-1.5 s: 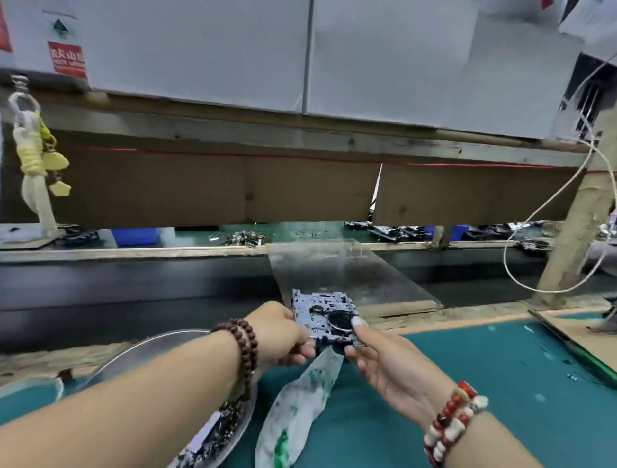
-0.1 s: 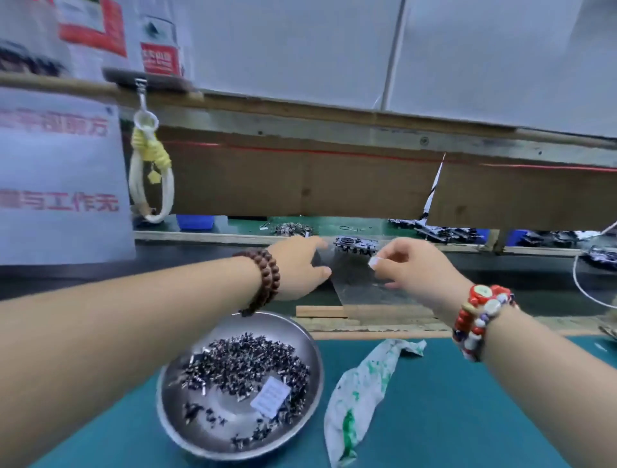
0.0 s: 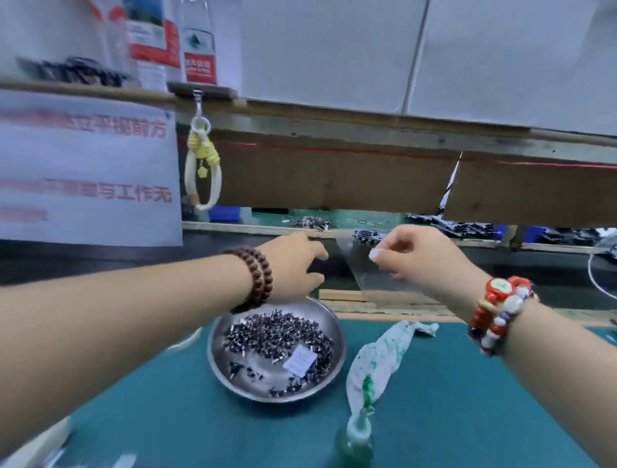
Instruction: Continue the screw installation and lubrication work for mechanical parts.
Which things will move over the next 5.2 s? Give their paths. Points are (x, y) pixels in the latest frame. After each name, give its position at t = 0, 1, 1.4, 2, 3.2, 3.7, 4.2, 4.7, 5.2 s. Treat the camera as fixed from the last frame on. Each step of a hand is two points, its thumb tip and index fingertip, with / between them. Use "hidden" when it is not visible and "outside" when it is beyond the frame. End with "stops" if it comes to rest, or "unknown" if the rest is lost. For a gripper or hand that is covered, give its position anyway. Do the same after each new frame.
right hand: (366, 249)/(376, 260) (264, 375)/(244, 351) (276, 368)/(273, 362) (262, 363)/(257, 368) outside outside (257, 464)/outside (255, 464)/outside outside

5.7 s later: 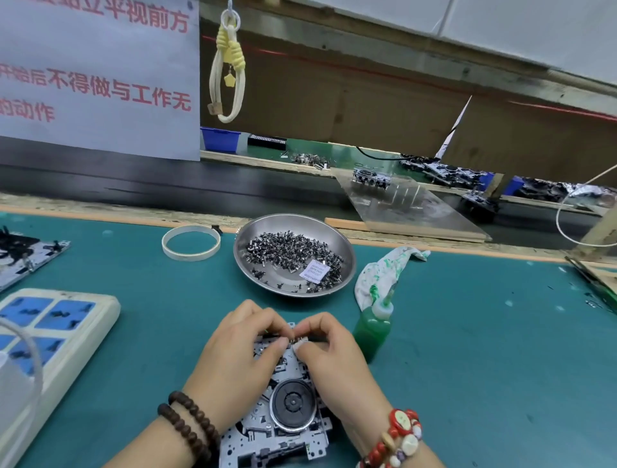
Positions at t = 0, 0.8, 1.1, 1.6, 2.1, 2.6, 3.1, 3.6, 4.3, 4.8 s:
metal cassette mechanism with black flywheel: (278, 400) (279, 400) (278, 396) (285, 392) (301, 377) (302, 382) stops
green squeeze bottle of lubricant: (373, 328) (373, 328) (373, 328) (372, 321) (403, 273) (373, 296) stops
left hand: (289, 333)/(296, 340) (283, 344)/(303, 340) (270, 320)/(287, 315) (292, 322)/(298, 322) (296, 321)/(307, 323) stops
right hand: (295, 344)/(289, 335) (290, 336)/(296, 322) (359, 369)/(377, 362) (350, 329)/(359, 316) (403, 287)/(405, 269) (373, 297)/(361, 282) (367, 297)/(363, 286) (369, 299)/(364, 285) (361, 294)/(364, 290) (362, 293)/(366, 289)

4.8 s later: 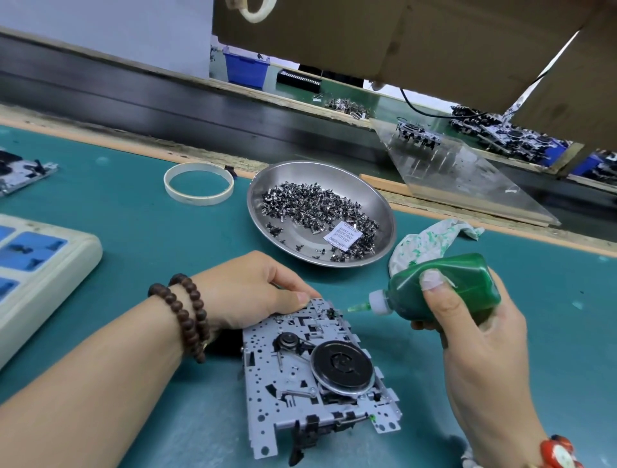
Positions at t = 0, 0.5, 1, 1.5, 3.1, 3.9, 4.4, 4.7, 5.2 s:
metal cassette mechanism with black flywheel: (317, 372) (321, 380) (324, 380) (325, 379) (325, 378) (329, 341) (333, 305) (452, 259) (525, 230)
green squeeze bottle of lubricant: (439, 290) (400, 307) (380, 317) (377, 317) (393, 311) (402, 321) (406, 327) stops
left hand: (312, 298)/(328, 304) (326, 285)/(338, 290) (327, 284)/(338, 286) stops
right hand: (419, 276)/(425, 270) (384, 299)/(379, 298) (360, 317)/(354, 312) (348, 319)/(353, 311) (377, 307)/(367, 300) unknown

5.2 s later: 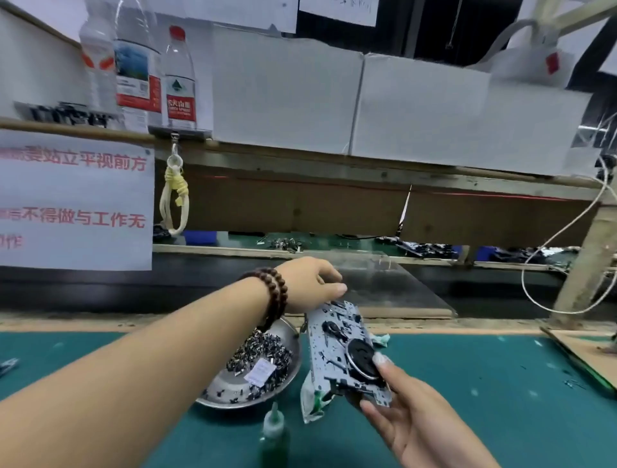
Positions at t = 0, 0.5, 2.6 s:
metal cassette mechanism with black flywheel: (345, 353) (354, 289) hidden
left hand: (347, 282)/(347, 276) (333, 298)/(336, 296) unknown
right hand: (367, 366)/(346, 369) (363, 288)/(364, 299) unknown

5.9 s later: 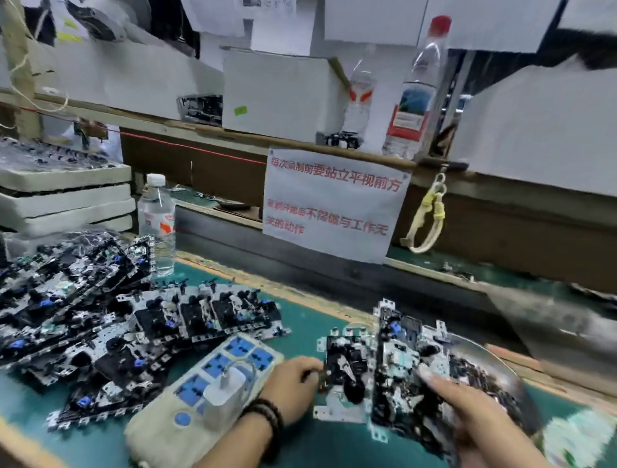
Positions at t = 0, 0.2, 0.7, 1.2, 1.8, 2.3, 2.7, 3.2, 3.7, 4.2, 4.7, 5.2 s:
metal cassette mechanism with black flywheel: (347, 374) (358, 441) (363, 460) (354, 409) (335, 378) (356, 425) (369, 438) (365, 421) (365, 428) (359, 423) (328, 405) (310, 387)
metal cassette mechanism with black flywheel: (413, 381) (420, 447) outside (424, 442) (489, 442) outside outside outside (431, 453) outside (410, 434) (370, 407)
left hand: (311, 376)/(318, 364) (315, 369)/(331, 369) (341, 402)/(351, 392) (324, 355)/(344, 347) (301, 337)/(320, 327) outside (348, 396)/(366, 383) (364, 411)/(358, 370) (370, 408)/(362, 366) (383, 454)/(369, 391) (356, 432)/(340, 381) (331, 410)/(333, 362)
right hand: (420, 380)/(403, 365) (414, 427)/(403, 423) (411, 442)/(405, 443) (419, 428)/(414, 427) (474, 429)/(475, 431) outside/(415, 448) outside/(404, 451) outside/(391, 414) (402, 425)/(471, 397) (422, 451)/(478, 421) (417, 427)/(444, 413) (379, 395)/(416, 383)

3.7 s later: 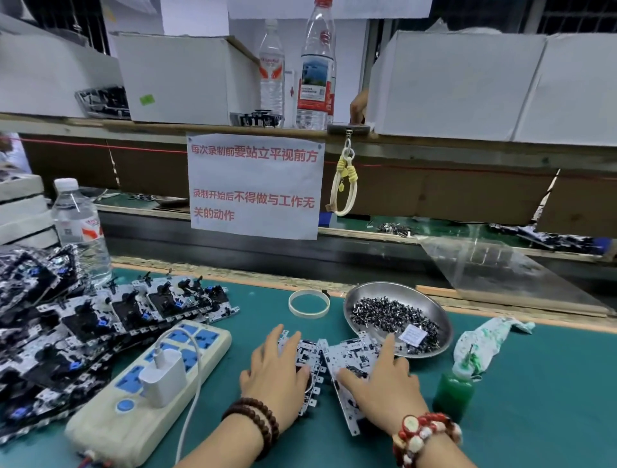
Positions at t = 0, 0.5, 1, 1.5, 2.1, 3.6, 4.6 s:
metal cassette mechanism with black flywheel: (301, 371) (295, 368) (268, 361) (250, 349) (222, 346) stops
metal cassette mechanism with black flywheel: (355, 376) (357, 394) (341, 367) (308, 355) hidden hidden (304, 353)
metal cassette mechanism with black flywheel: hidden hidden hidden hidden (165, 291) (184, 288) (274, 257)
metal cassette mechanism with black flywheel: hidden hidden hidden hidden (136, 303) (158, 273) (184, 243)
left hand: (307, 355)/(299, 323) (320, 389)/(307, 342) (298, 378)/(282, 340) (274, 366)/(273, 325) (134, 269)/(145, 258) (158, 265)/(148, 246) (169, 243)/(169, 213)
right hand: (334, 362)/(392, 328) (351, 378)/(398, 345) (348, 361)/(374, 346) (317, 344)/(350, 328) (182, 286)/(180, 294) (181, 290)/(175, 269) (295, 257)/(292, 261)

